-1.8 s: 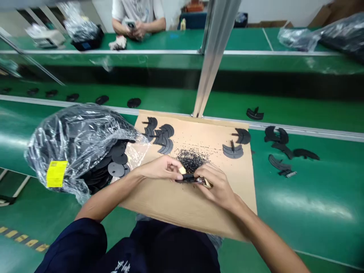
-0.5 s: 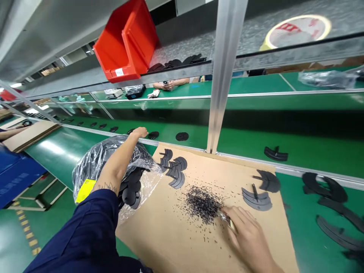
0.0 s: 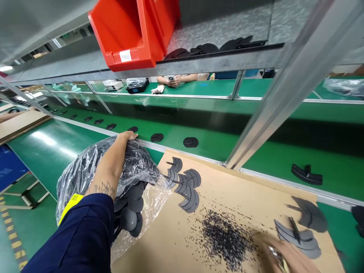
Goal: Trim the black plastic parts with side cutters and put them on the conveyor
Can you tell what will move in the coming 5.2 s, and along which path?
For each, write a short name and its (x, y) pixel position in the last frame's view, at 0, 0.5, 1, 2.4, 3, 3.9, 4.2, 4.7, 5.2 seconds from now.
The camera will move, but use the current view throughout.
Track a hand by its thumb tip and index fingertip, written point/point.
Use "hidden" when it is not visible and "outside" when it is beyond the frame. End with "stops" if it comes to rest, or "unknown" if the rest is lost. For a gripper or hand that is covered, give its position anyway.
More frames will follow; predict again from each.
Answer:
side cutters with yellowish handles: (269, 271) (273, 264) outside outside outside outside outside outside outside
black plastic disc: hidden (124, 222) (124, 222) (124, 222) (126, 207) outside outside outside hidden

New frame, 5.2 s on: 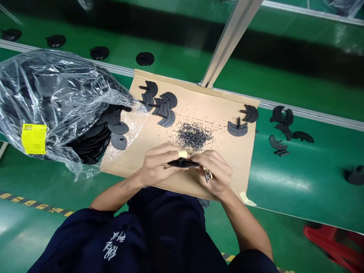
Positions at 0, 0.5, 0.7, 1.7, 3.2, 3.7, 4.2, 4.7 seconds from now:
side cutters with yellowish handles: (208, 174) (208, 174) (209, 174) (205, 183) (198, 152) (200, 146) (218, 145) (205, 150)
curved black plastic part: (184, 163) (185, 165) (186, 165) (180, 178) (189, 152) (188, 148) (182, 139) (189, 154)
left hand: (188, 167)/(193, 155) (190, 167)/(195, 155) (191, 168)/(194, 158) (188, 176)/(187, 175) (194, 156)/(195, 149) (195, 150)/(198, 144) (191, 143)/(189, 137) (188, 155)/(182, 151)
right hand: (194, 164)/(188, 158) (195, 165)/(190, 160) (194, 165)/(189, 161) (195, 174)/(191, 176) (203, 147)/(201, 151) (210, 144)/(205, 147) (223, 147)/(217, 141) (206, 151)/(204, 147)

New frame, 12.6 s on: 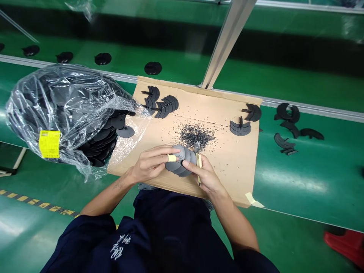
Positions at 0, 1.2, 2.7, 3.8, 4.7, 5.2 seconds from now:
side cutters with yellowish handles: (198, 161) (195, 173) (202, 178) (202, 153) (209, 142) (200, 154)
black plastic part with disc: (181, 161) (175, 163) (173, 178) (196, 145) (199, 140) (198, 142)
left hand: (165, 157)/(180, 160) (181, 167)/(182, 156) (183, 174)/(182, 174) (194, 155)/(191, 149) (198, 143)/(201, 138) (193, 143)/(198, 139)
right hand: (183, 160)/(182, 153) (188, 165)/(182, 164) (184, 175)/(185, 173) (203, 153)/(200, 151) (224, 144)/(216, 143) (208, 146)/(203, 151)

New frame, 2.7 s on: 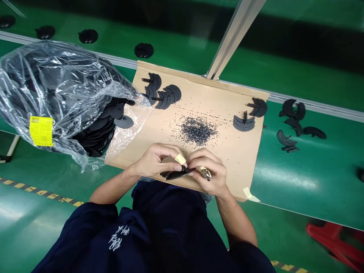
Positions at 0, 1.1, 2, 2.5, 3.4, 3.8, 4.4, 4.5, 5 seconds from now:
side cutters with yellowish handles: (205, 173) (204, 147) (212, 137) (203, 149) (205, 146) (204, 143) (224, 138) (218, 137) (214, 140)
black plastic part with disc: (177, 173) (209, 135) (211, 132) (208, 135) (222, 140) (221, 137) (215, 132) (214, 135) (213, 121)
left hand: (185, 169)/(184, 168) (196, 149)/(194, 142) (201, 137)/(204, 132) (196, 137)/(201, 133) (193, 143)/(202, 138) (192, 143)/(200, 137) (196, 135)/(202, 131) (197, 135)/(204, 132) (199, 120)/(200, 122)
right hand: (187, 169)/(187, 168) (206, 147)/(202, 146) (228, 139)/(219, 138) (212, 141)/(206, 145) (212, 141)/(206, 143) (217, 141)/(209, 142) (215, 140)/(215, 132) (212, 136)/(210, 133) (219, 134)/(210, 131)

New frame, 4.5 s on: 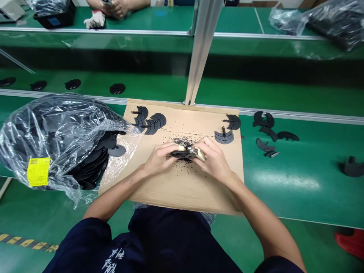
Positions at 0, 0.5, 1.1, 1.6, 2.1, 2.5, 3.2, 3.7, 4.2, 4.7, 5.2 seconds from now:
side cutters with yellowish handles: (198, 153) (196, 156) (212, 149) (206, 150) (195, 165) (195, 160) (192, 167) (192, 170) (192, 171) (194, 177) (193, 180)
black plastic part with disc: (184, 155) (182, 143) (165, 87) (147, 90) stops
curved black plastic part: (158, 121) (158, 121) (158, 121) (165, 119) (182, 163) (182, 165) (175, 165) (176, 165) (175, 167) (173, 172) (172, 179)
black plastic disc: (117, 151) (117, 151) (117, 151) (124, 154) (132, 157) (141, 160) (174, 168) (175, 167) (173, 169) (172, 175) (171, 181)
left hand: (180, 154)/(185, 150) (180, 140)/(182, 142) (159, 84)/(161, 85) (162, 122)/(162, 124) unknown
right hand: (193, 153)/(191, 150) (198, 150)/(190, 148) (212, 148)/(207, 144) (204, 148)/(198, 143) (180, 162)/(182, 161) (179, 160)/(184, 159) (174, 167)/(181, 164) (175, 166)/(181, 165) (180, 168)/(178, 165) (183, 171)/(179, 172) (183, 176)/(178, 177)

